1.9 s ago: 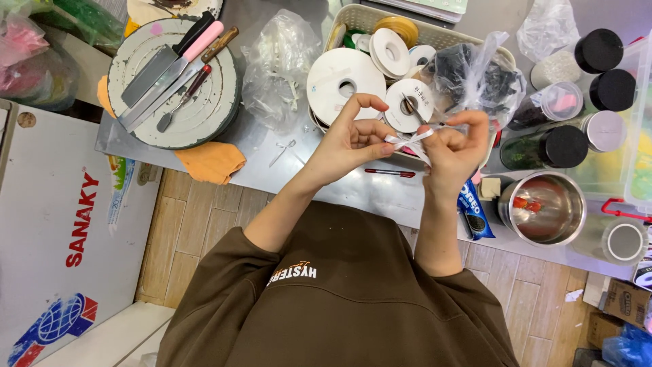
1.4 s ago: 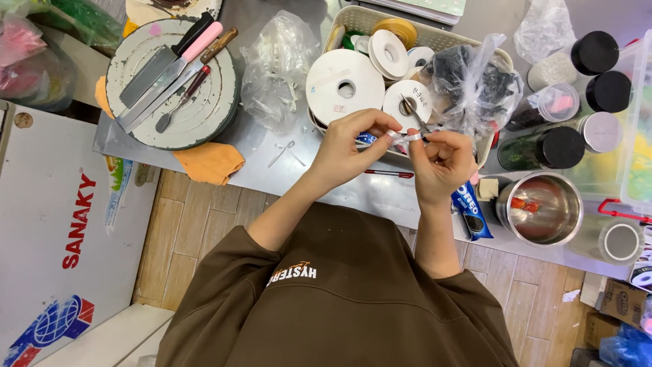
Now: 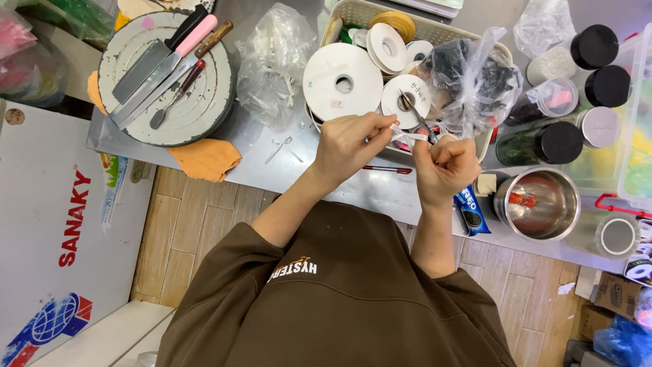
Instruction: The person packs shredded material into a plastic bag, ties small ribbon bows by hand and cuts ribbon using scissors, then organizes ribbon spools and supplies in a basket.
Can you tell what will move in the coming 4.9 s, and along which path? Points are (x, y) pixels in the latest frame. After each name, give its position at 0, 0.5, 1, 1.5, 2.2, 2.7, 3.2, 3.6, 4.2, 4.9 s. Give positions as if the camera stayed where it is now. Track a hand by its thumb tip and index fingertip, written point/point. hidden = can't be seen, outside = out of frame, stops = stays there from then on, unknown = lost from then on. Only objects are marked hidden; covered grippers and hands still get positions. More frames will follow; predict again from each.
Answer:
white ribbon bow: (405, 136) (389, 132) (403, 138) (402, 139) (399, 104) (389, 100) (388, 91) (384, 93) (375, 75) (397, 85)
metal scissors: (422, 122) (422, 122) (422, 122) (422, 122) (422, 122) (422, 122) (422, 122) (437, 128) (435, 174) (398, 167)
left hand: (389, 128)/(389, 120) (384, 124)/(380, 105) (397, 137)/(398, 114) (397, 149)/(399, 118) (384, 133)/(365, 127) (373, 133)/(381, 113) (381, 139)/(390, 108) (377, 142)/(386, 108) (369, 134)/(378, 91) (375, 146)/(394, 92)
right hand: (423, 135)/(443, 158) (421, 159)/(439, 127) (406, 148)/(407, 140) (411, 137)/(416, 129) (448, 148)/(459, 135) (441, 168)/(455, 141) (442, 161)/(446, 151) (437, 141)/(430, 122) (432, 190)/(427, 148) (395, 194)/(393, 164)

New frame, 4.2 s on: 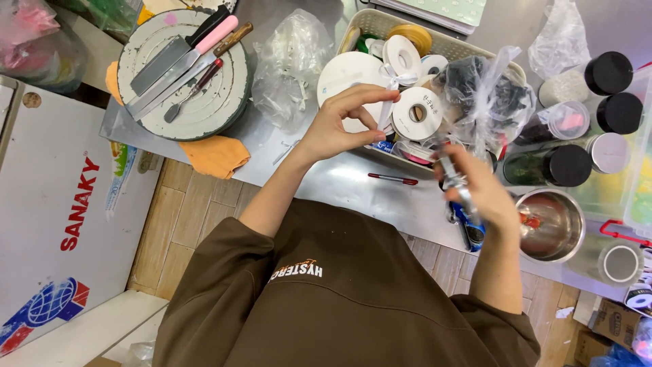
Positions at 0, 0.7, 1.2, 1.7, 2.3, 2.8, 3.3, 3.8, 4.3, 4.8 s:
white ribbon bow: (392, 82) (414, 92) (372, 88) (391, 106) (400, 120) (336, 105) (292, 78) (297, 91) hidden hidden
metal scissors: (455, 181) (412, 173) (429, 154) (406, 118) (404, 113) (410, 123) (419, 131) stops
loose length of black ribbon: (446, 177) (446, 177) (446, 177) (446, 177) (446, 177) (446, 177) (446, 177) (446, 177) (454, 174) (452, 198)
left hand: (381, 139)/(394, 97) (387, 151)/(410, 99) (365, 113)/(380, 92) (384, 128)/(369, 114) (388, 124)/(378, 101) (326, 102)/(330, 81) (290, 76)/(294, 67) (297, 97)/(287, 86) (334, 126)/(332, 118) (448, 181)/(438, 188)
right hand: (440, 199)/(437, 157) (403, 200)/(402, 170) (415, 173)/(431, 148) (410, 132)/(407, 123) (408, 126)/(401, 126) (430, 133)/(423, 129) (438, 150)/(431, 147) (480, 172)/(487, 171) (445, 187)/(454, 187) (457, 185)/(458, 179)

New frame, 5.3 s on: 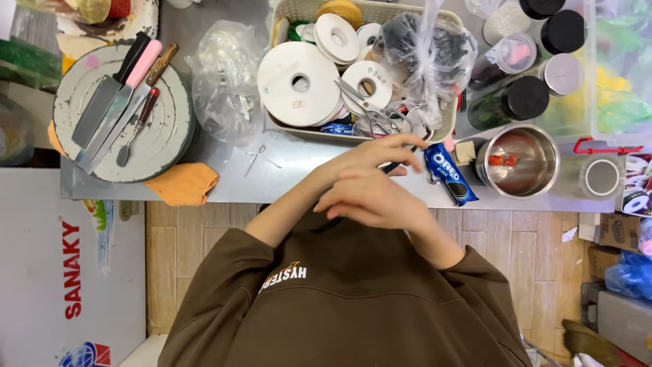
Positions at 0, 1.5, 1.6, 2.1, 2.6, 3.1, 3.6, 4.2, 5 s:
knotted plastic bag of dark items: (425, 53) (425, 53) (425, 53) (407, 36) (404, 43) (390, 36) (374, 30) (403, 28) outside
loose length of black ribbon: (387, 168) (239, 115) (241, 113) (247, 118) (242, 124) (265, 127) (311, 174) (311, 165) (311, 165)
left hand: (397, 175)/(413, 176) (111, 166)/(143, 142) (109, 164)/(144, 139) (118, 167)/(151, 143) (116, 171)/(153, 148) (124, 165)/(161, 146) (307, 158)/(319, 128) (394, 122)/(389, 103) (379, 76)/(376, 51)
right hand: (332, 220)/(324, 207) (416, 111)/(415, 107) (411, 116)/(411, 111) (412, 103)/(420, 88) (403, 100)/(416, 93) (405, 102)/(409, 101) (362, 85)/(355, 63) (419, 119)/(414, 94) (388, 112)/(388, 111)

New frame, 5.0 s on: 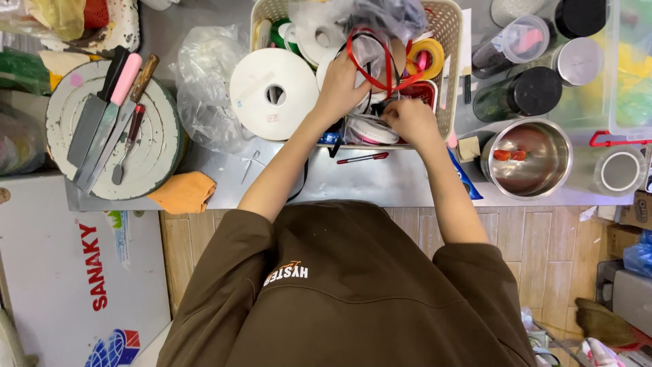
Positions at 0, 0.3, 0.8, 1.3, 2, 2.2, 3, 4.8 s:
metal scissors: hidden hidden (461, 104) (474, 120) (491, 167) (456, 198) (417, 196) (418, 186)
knotted plastic bag of dark items: (377, 15) (375, 19) (380, 31) (376, 44) (370, 6) (375, 36) (383, 32) (359, 45)
loose length of black ribbon: (305, 175) (305, 175) (305, 175) (317, 119) (313, 171) (313, 171) (313, 171) (293, 181)
white spool of thin silver ribbon: (372, 129) (372, 132) (417, 109) (451, 94) (560, 148) (456, 169) (402, 183) (404, 174)
left hand: (371, 80)/(366, 52) (366, 79)/(365, 52) (352, 101)/(356, 91) (383, 122)/(397, 106) (342, 81)/(345, 34) (329, 100)/(334, 92) (399, 107)/(404, 92) (81, 96)/(42, 70)
right hand: (385, 115)/(385, 113) (375, 149)/(379, 125) (419, 114)/(423, 106) (454, 99)/(462, 91) (583, 167)/(571, 130) (478, 155)/(488, 145) (404, 172)/(417, 167) (541, 79)/(550, 74)

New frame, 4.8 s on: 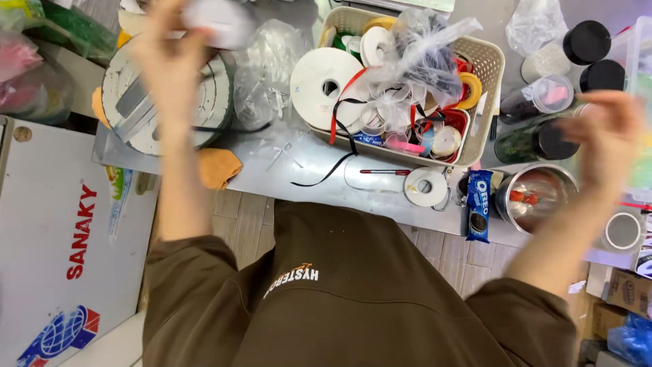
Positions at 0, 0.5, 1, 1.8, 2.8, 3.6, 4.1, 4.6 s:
knotted plastic bag of dark items: (423, 59) (423, 59) (423, 59) (423, 59) (423, 64) (420, 24) (423, 15) (414, 9)
small spool of black ribbon: (217, 20) (292, 15) (349, 11) (370, 77) stops
loose length of black ribbon: (346, 155) (342, 135) (328, 136) (395, 134) (336, 145) (358, 170) stops
brown cardboard ribbon spool: hidden hidden hidden hidden hidden (442, 74) (436, 69) (445, 131)
right hand: (574, 110)/(581, 108) (356, 144)/(362, 135) outside (490, 146)/(489, 149) (439, 108)/(445, 104) (416, 146)/(426, 111) (441, 79)/(466, 39) (462, 137)/(459, 123)

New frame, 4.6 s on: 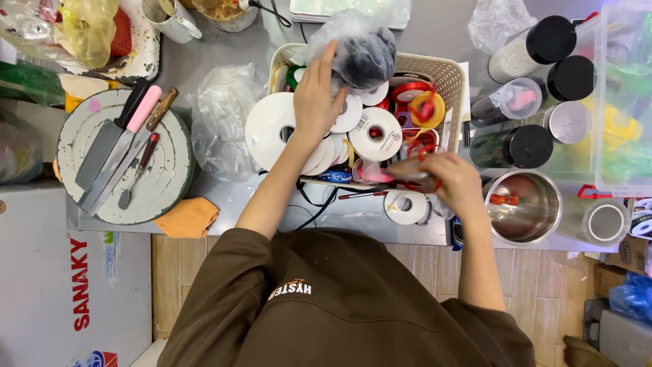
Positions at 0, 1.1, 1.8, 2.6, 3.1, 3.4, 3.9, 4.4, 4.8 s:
knotted plastic bag of dark items: (359, 51) (357, 56) (363, 54) (359, 79) stops
large roll of black ribbon: hidden hidden hidden hidden hidden hidden (482, 125) (558, 190) (499, 166)
brown cardboard ribbon spool: (411, 171) (370, 169) (437, 101) (400, 138) stops
white spool with barcode label: (376, 134) (385, 129) (471, 73) (410, 89) stops
left hand: (346, 94)/(330, 46) (341, 89)/(327, 54) (342, 87)/(330, 56) (306, 135)/(294, 130) (303, 170)/(291, 162) (301, 171)/(290, 164) (300, 172)/(290, 163) (395, 195)/(394, 145) (397, 241)/(401, 228)
right hand: (429, 175)/(423, 164) (381, 165)/(365, 128) (440, 107)/(482, 74) (418, 167)/(424, 133) (355, 139)/(363, 137) (355, 148)/(361, 149) (507, 139)/(514, 133) (535, 199)/(525, 174) (498, 184)/(497, 157)

